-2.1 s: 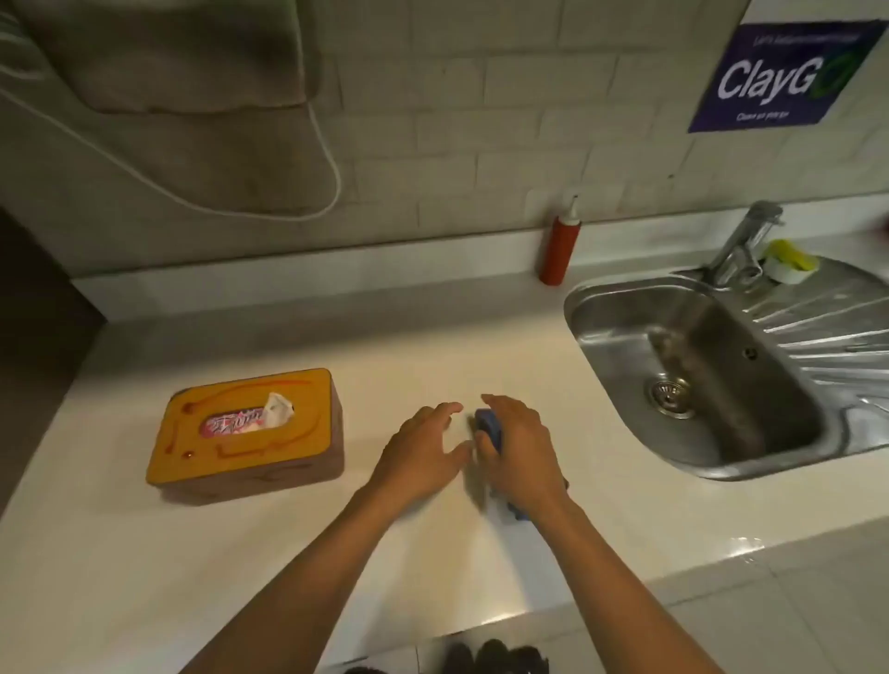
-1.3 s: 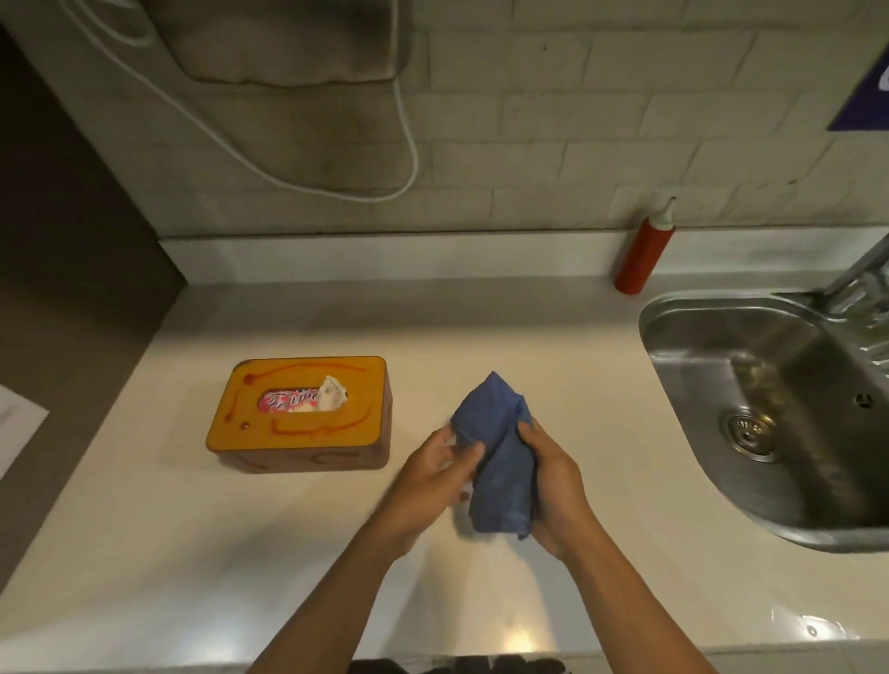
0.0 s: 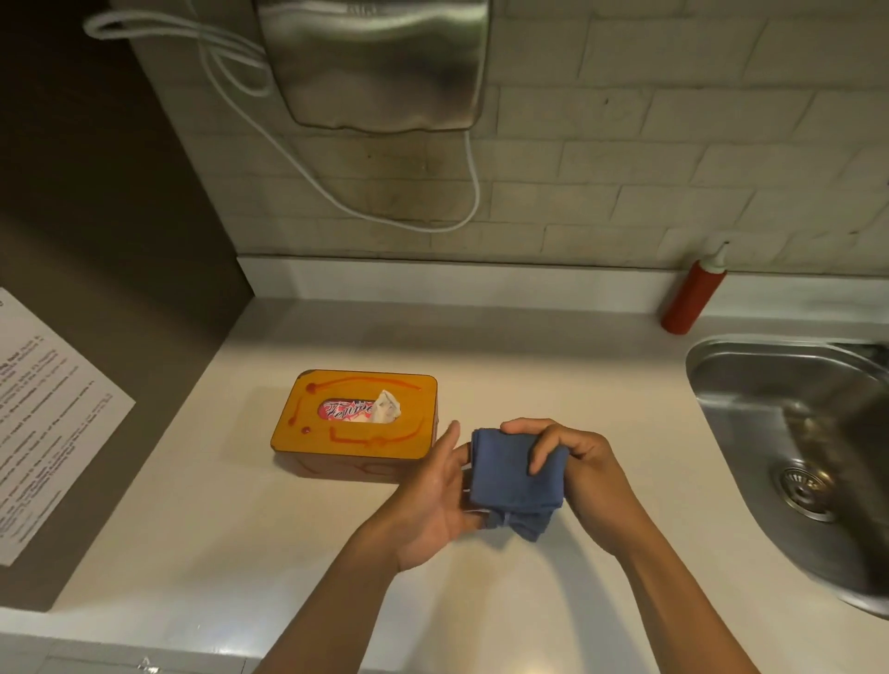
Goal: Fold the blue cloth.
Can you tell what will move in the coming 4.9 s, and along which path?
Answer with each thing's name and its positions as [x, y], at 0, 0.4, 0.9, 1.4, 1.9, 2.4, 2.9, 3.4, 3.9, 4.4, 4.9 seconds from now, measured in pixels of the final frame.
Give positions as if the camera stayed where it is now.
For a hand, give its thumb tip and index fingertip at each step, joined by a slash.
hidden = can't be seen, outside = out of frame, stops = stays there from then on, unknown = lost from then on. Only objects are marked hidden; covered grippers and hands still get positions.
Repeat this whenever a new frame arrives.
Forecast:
blue cloth: [517, 477] [505, 480] [501, 481] [498, 497] [483, 477] [452, 464] [433, 512] [446, 464] [419, 479] [399, 497] [434, 436]
left hand: [469, 426]/[511, 443] [498, 466]/[494, 440] [474, 443]/[460, 471] [462, 423]/[472, 425] [479, 480]/[445, 420] [427, 491]/[423, 443] [408, 462]/[404, 440] [247, 466]/[249, 445] [418, 482]/[426, 469] [403, 480]/[414, 446] [304, 430]/[303, 404]
right hand: [539, 455]/[533, 474] [519, 454]/[489, 442] [512, 463]/[496, 438] [502, 485]/[491, 466] [502, 463]/[472, 458] [469, 435]/[467, 475] [466, 486]/[436, 472] [472, 428]/[457, 431] [443, 437]/[422, 420] [399, 470]/[411, 440] [437, 413]/[447, 425]

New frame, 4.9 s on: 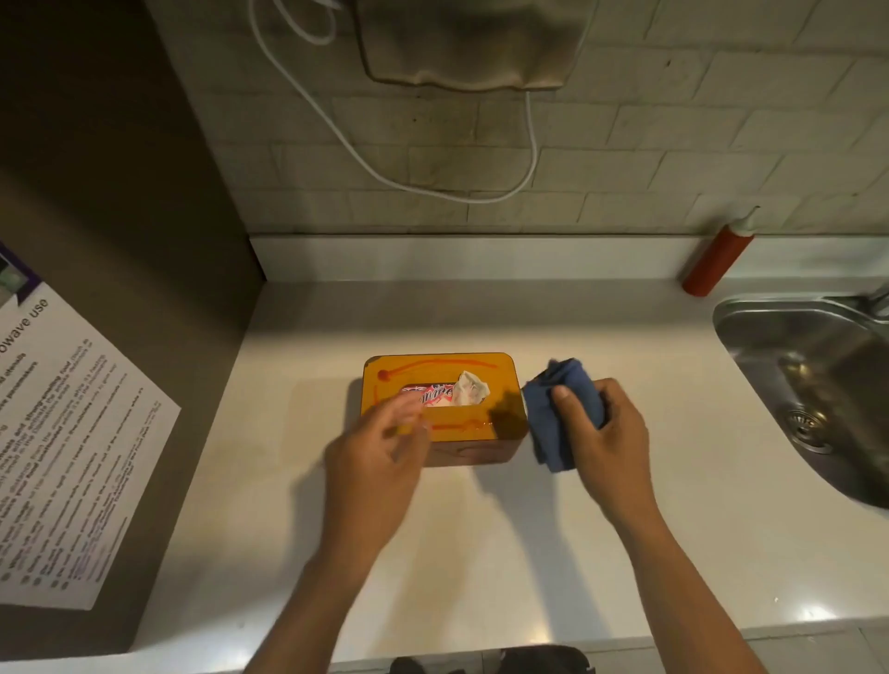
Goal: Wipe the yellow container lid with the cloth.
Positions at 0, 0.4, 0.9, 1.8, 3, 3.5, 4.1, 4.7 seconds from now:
blue cloth: [558, 413] [543, 380] [518, 404] [515, 412] [512, 429] [509, 437] [527, 429] [495, 424]
left hand: [423, 421]/[417, 393] [362, 452]/[352, 422] [363, 471]/[362, 437] [364, 476]/[364, 438] [370, 458]/[369, 434] [371, 455]/[369, 431] [385, 453]/[381, 435] [391, 457]/[390, 440]
right hand: [561, 390]/[570, 401] [546, 390]/[552, 375] [518, 415]/[512, 392] [534, 446]/[513, 418] [516, 428]/[499, 410] [504, 475]/[516, 416] [526, 462]/[525, 416] [493, 461]/[486, 414]

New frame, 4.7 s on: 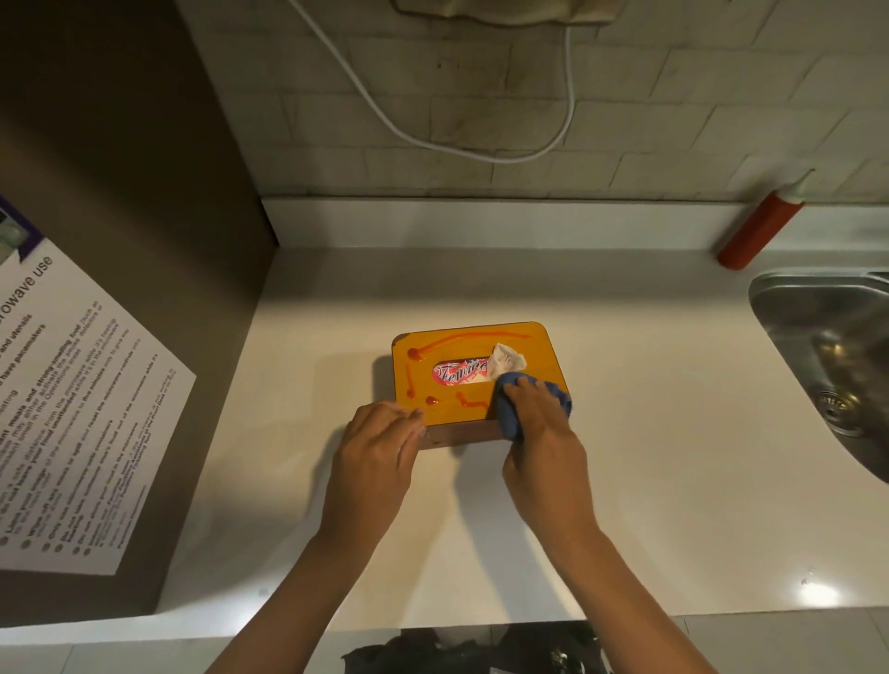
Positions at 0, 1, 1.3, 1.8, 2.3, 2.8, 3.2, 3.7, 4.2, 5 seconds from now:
blue cloth: [521, 399] [497, 399] [500, 409] [501, 410] [478, 410] [470, 413] [458, 411] [457, 419] [463, 423] [446, 416]
left hand: [412, 429]/[411, 412] [411, 438]/[411, 418] [411, 439]/[410, 418] [409, 440]/[408, 419] [408, 438]/[406, 418] [407, 433]/[405, 421] [396, 424]/[398, 416] [409, 415]/[376, 409] [404, 415]/[361, 422] [401, 413]/[364, 426]
right hand: [518, 436]/[512, 387] [495, 433]/[488, 386] [501, 457]/[493, 405] [505, 453]/[492, 404] [481, 444]/[467, 403] [481, 446]/[463, 404] [473, 447]/[452, 401] [465, 458]/[448, 412] [475, 459]/[455, 417] [456, 439]/[424, 417]

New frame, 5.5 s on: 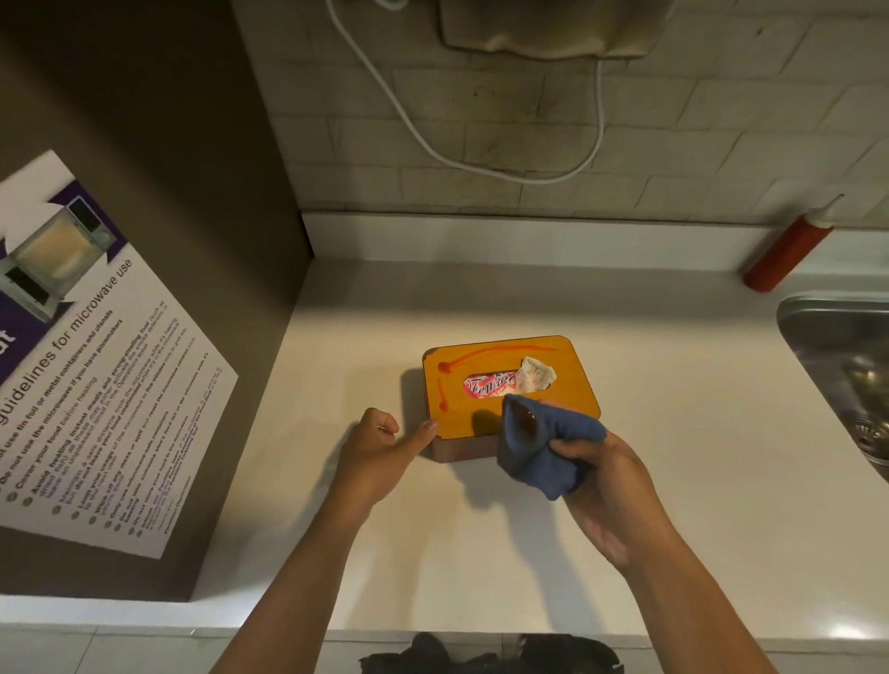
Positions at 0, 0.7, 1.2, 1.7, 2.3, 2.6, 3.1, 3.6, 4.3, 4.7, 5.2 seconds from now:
blue cloth: [543, 445] [553, 433] [549, 452] [537, 459] [510, 478] [504, 469] [496, 477] [507, 449] [502, 481] [498, 452] [514, 449]
left hand: [431, 418]/[395, 430] [431, 417]/[402, 433] [428, 426]/[409, 423] [495, 473]/[490, 459] [460, 464]/[469, 453] [464, 434]/[476, 417] [469, 413]/[488, 403] [441, 419]/[454, 403] [461, 454]/[468, 433] [476, 463]/[484, 440] [481, 470]/[491, 453]
right hand: [552, 446]/[529, 417] [574, 425]/[556, 402] [569, 435]/[550, 417] [576, 447]/[537, 415] [558, 459]/[526, 430] [555, 463]/[520, 434] [517, 476]/[490, 451] [564, 420]/[554, 399] [522, 470]/[514, 445] [516, 449]/[512, 426] [520, 446]/[517, 399]

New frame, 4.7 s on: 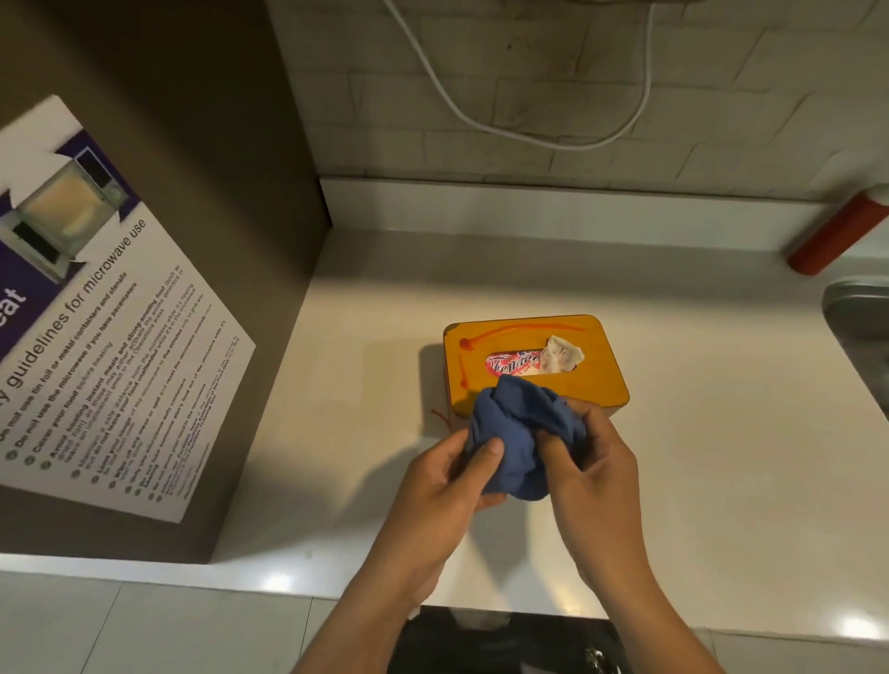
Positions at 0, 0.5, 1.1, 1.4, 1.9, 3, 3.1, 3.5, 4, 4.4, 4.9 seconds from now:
blue cloth: [522, 435] [539, 432] [476, 409] [487, 416] [499, 412] [538, 444] [507, 429] [509, 423] [493, 422] [504, 418] [536, 422]
tissue box with yellow lid: [535, 367] [535, 367] [535, 370] [536, 369] [535, 370] [553, 377] stops
left hand: [499, 445]/[507, 422] [503, 452]/[514, 435] [449, 407]/[445, 376] [449, 407]/[438, 362] [450, 364]/[448, 314] [470, 394]/[461, 377] [470, 394]/[461, 376] [464, 381]/[461, 370] [462, 376]/[460, 370] stops
right hand: [542, 433]/[539, 409] [545, 429]/[545, 381] [484, 432]/[471, 382] [489, 435]/[472, 397] [493, 434]/[495, 384] [539, 473]/[526, 431] [504, 452]/[498, 420] [507, 447]/[499, 413] [491, 440]/[478, 411] [514, 440]/[487, 406] [536, 411]/[520, 390]

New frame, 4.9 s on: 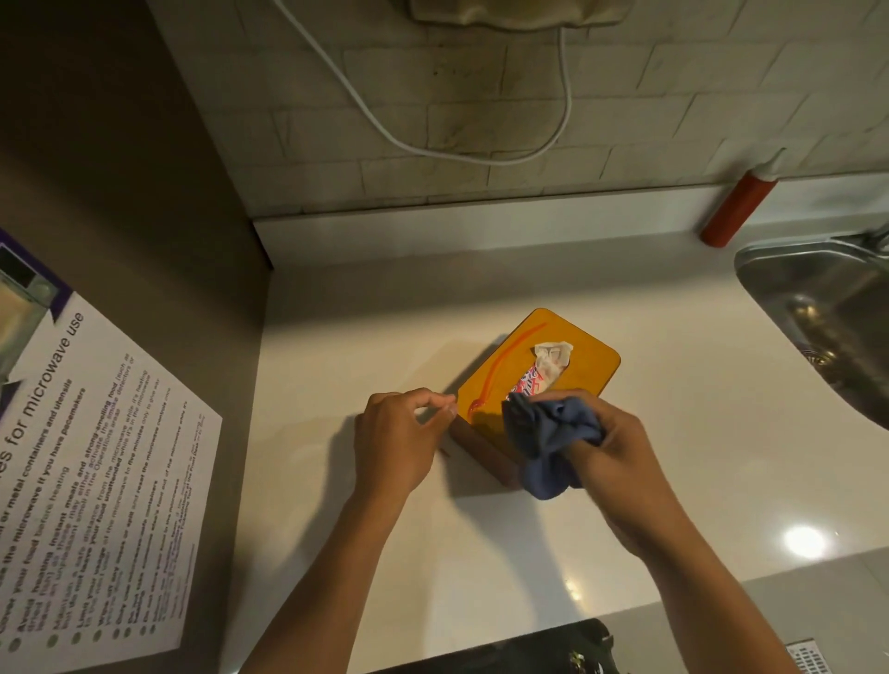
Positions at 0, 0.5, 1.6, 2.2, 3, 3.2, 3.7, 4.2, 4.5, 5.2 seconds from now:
blue cloth: [549, 439] [648, 382] [579, 314] [553, 327] [538, 341] [520, 364] [513, 374] [510, 364] [505, 382] [475, 375]
left hand: [455, 400]/[450, 398] [558, 385]/[561, 353] [575, 472]/[531, 446] [570, 479]/[529, 446] [558, 534]/[538, 473] [563, 531]/[542, 475] [567, 527]/[542, 477] [563, 522]/[541, 473] [560, 521]/[545, 475] [532, 509]/[537, 464]
right hand: [544, 428]/[528, 412] [655, 387]/[635, 348] [590, 312]/[563, 306] [562, 330]/[540, 312] [546, 339]/[521, 325] [526, 360]/[499, 350] [508, 371]/[491, 358] [507, 356]/[489, 345] [504, 376]/[482, 367] [476, 374]/[458, 362]

